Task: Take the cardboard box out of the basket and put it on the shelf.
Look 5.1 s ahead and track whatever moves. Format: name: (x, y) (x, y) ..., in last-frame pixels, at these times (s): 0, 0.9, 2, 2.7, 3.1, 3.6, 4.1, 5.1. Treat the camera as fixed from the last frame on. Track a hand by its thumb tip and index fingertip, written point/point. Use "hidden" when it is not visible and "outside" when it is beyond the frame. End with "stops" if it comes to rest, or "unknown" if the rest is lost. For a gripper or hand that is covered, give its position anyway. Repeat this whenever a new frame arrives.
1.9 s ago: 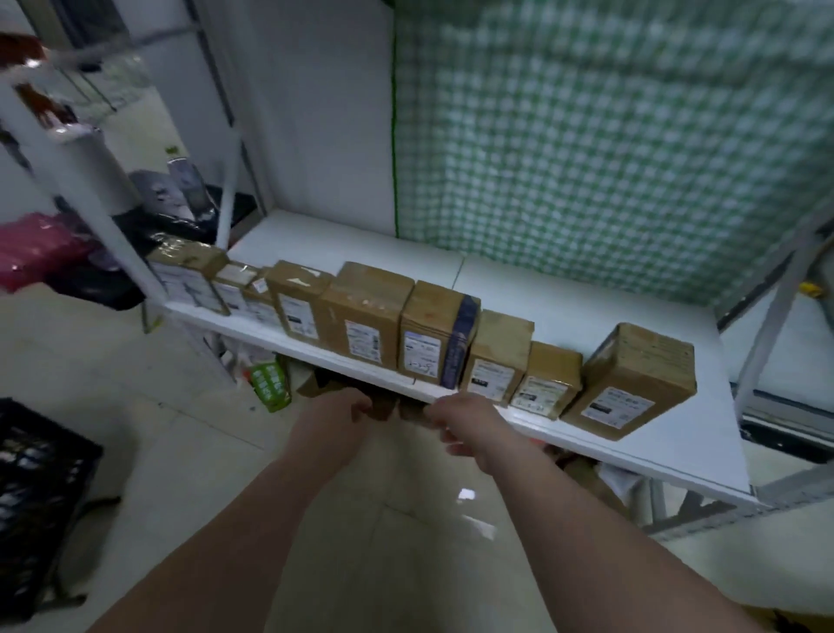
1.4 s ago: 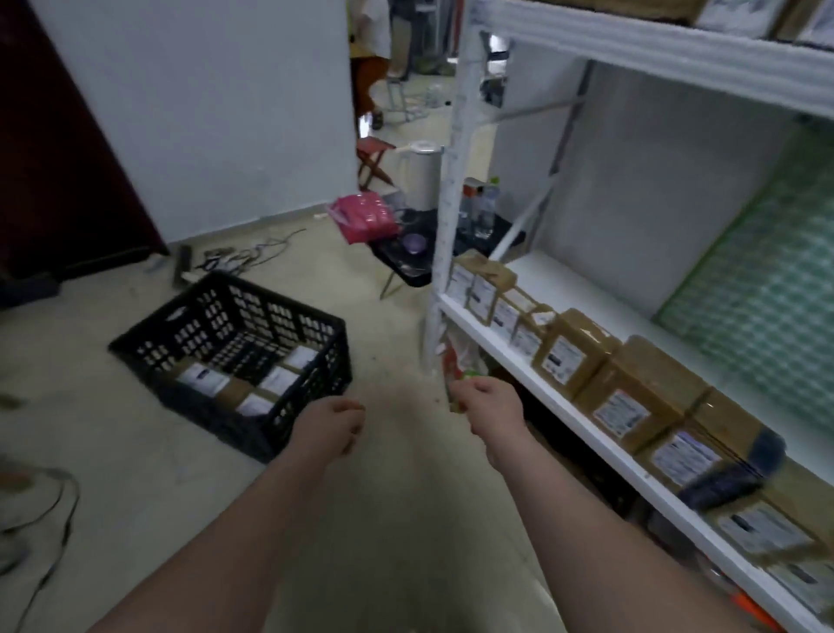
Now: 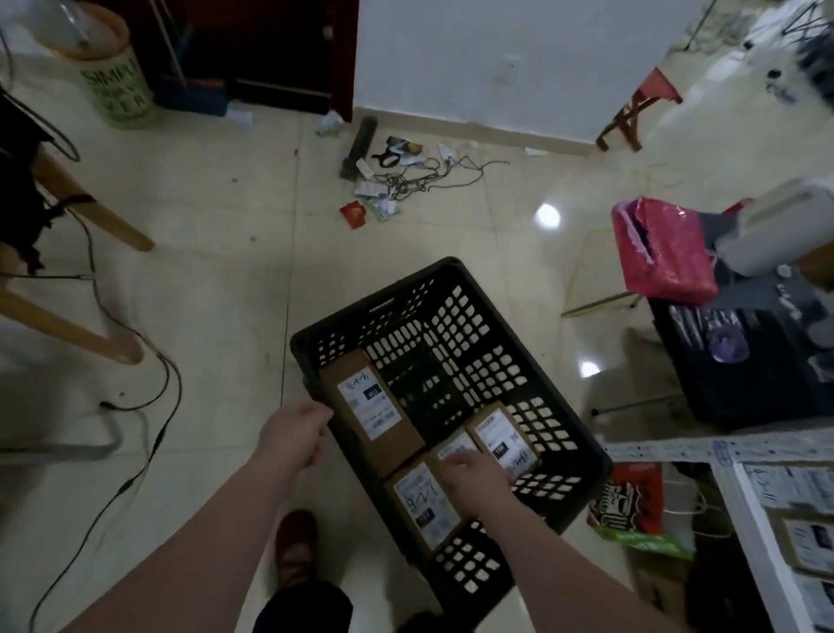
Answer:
tall cardboard box marked 4-2-11: (371, 411) (360, 384) (647, 351) hidden hidden hidden hidden hidden
left hand: (327, 408)/(332, 412) (322, 346)/(308, 339) (568, 367)/(535, 302) unknown
right hand: (447, 462)/(442, 462) (346, 416)/(385, 364) (658, 398)/(599, 274) unknown

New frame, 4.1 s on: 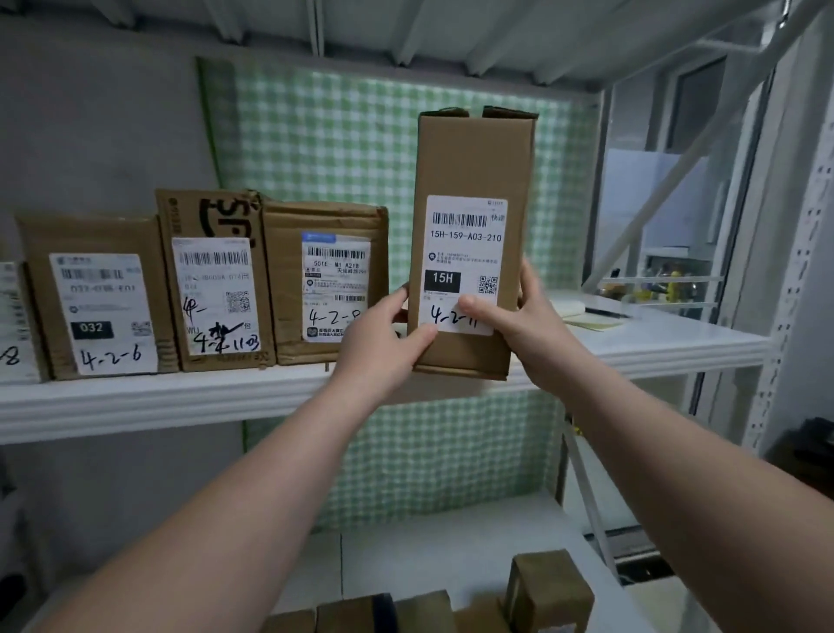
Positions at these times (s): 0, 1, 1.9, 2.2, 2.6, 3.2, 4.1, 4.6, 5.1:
tall cardboard box marked 4-2-11: (469, 245) (512, 246) (481, 247) (478, 249) (427, 511) stops
left hand: (437, 322)/(423, 286) (412, 359)/(395, 372) (419, 385)/(395, 337) (418, 384)/(395, 336) (398, 390)/(382, 349) outside unknown
right hand: (453, 304)/(494, 254) (419, 358)/(463, 267) (439, 344)/(476, 256) (436, 347)/(467, 257) (429, 335)/(445, 280) outside unknown

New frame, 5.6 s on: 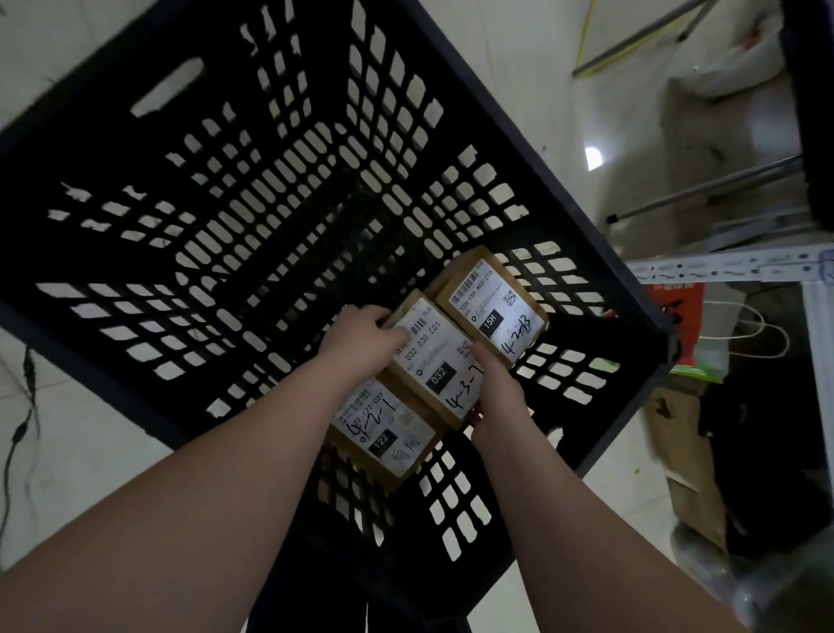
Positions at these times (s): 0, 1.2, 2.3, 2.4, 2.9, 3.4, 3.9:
small cardboard box marked 4-3-7: (437, 359) outside hidden hidden outside outside outside
left hand: (413, 328)/(393, 307) outside/(780, 535) unknown
right hand: (465, 345)/(471, 360) outside unknown

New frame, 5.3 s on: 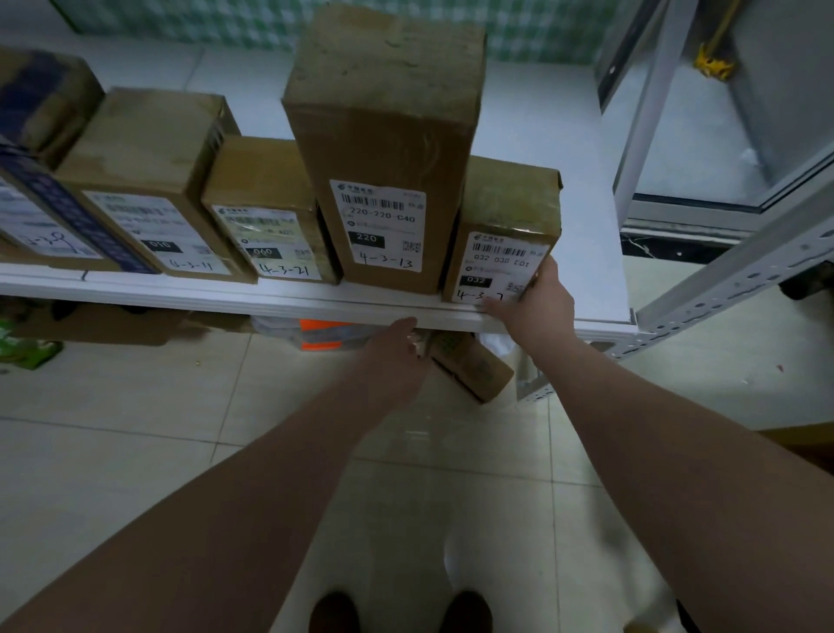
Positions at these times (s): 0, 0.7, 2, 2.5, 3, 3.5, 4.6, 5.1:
left hand: (426, 358)/(422, 325) (127, 527)/(129, 544) unknown
right hand: (483, 301)/(530, 257) (266, 443)/(260, 455) unknown

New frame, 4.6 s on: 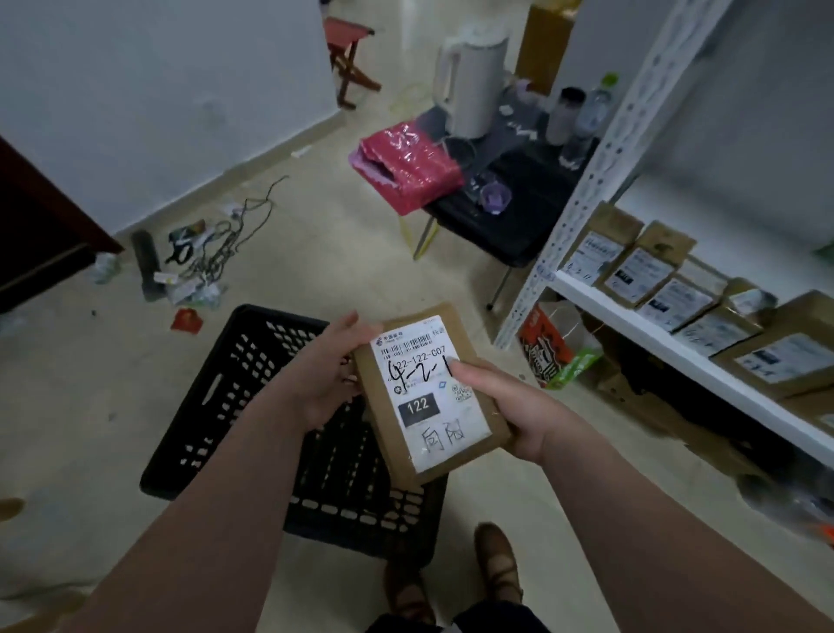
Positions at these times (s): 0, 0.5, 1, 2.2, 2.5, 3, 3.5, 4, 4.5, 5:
small cardboard box marked 4-2-1: (427, 394) (615, 380) outside hidden hidden hidden hidden hidden hidden hidden
left hand: (387, 331)/(373, 317) (598, 376)/(554, 336) unknown
right hand: (442, 371)/(431, 369) (671, 370)/(598, 370) unknown

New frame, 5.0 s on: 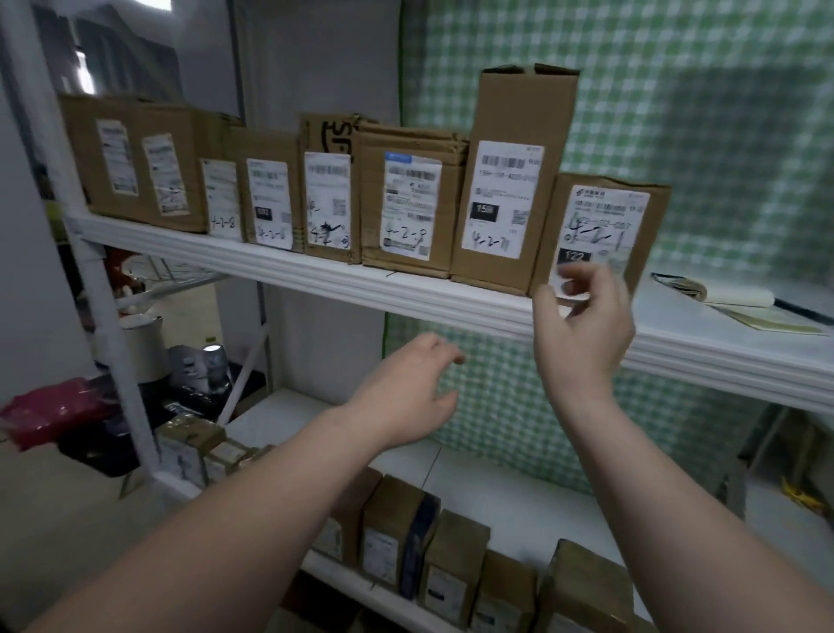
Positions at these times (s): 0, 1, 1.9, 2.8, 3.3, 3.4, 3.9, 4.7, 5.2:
left hand: (463, 382)/(470, 346) outside outside outside outside outside outside outside outside
right hand: (547, 289)/(555, 271) outside outside outside outside outside outside outside outside

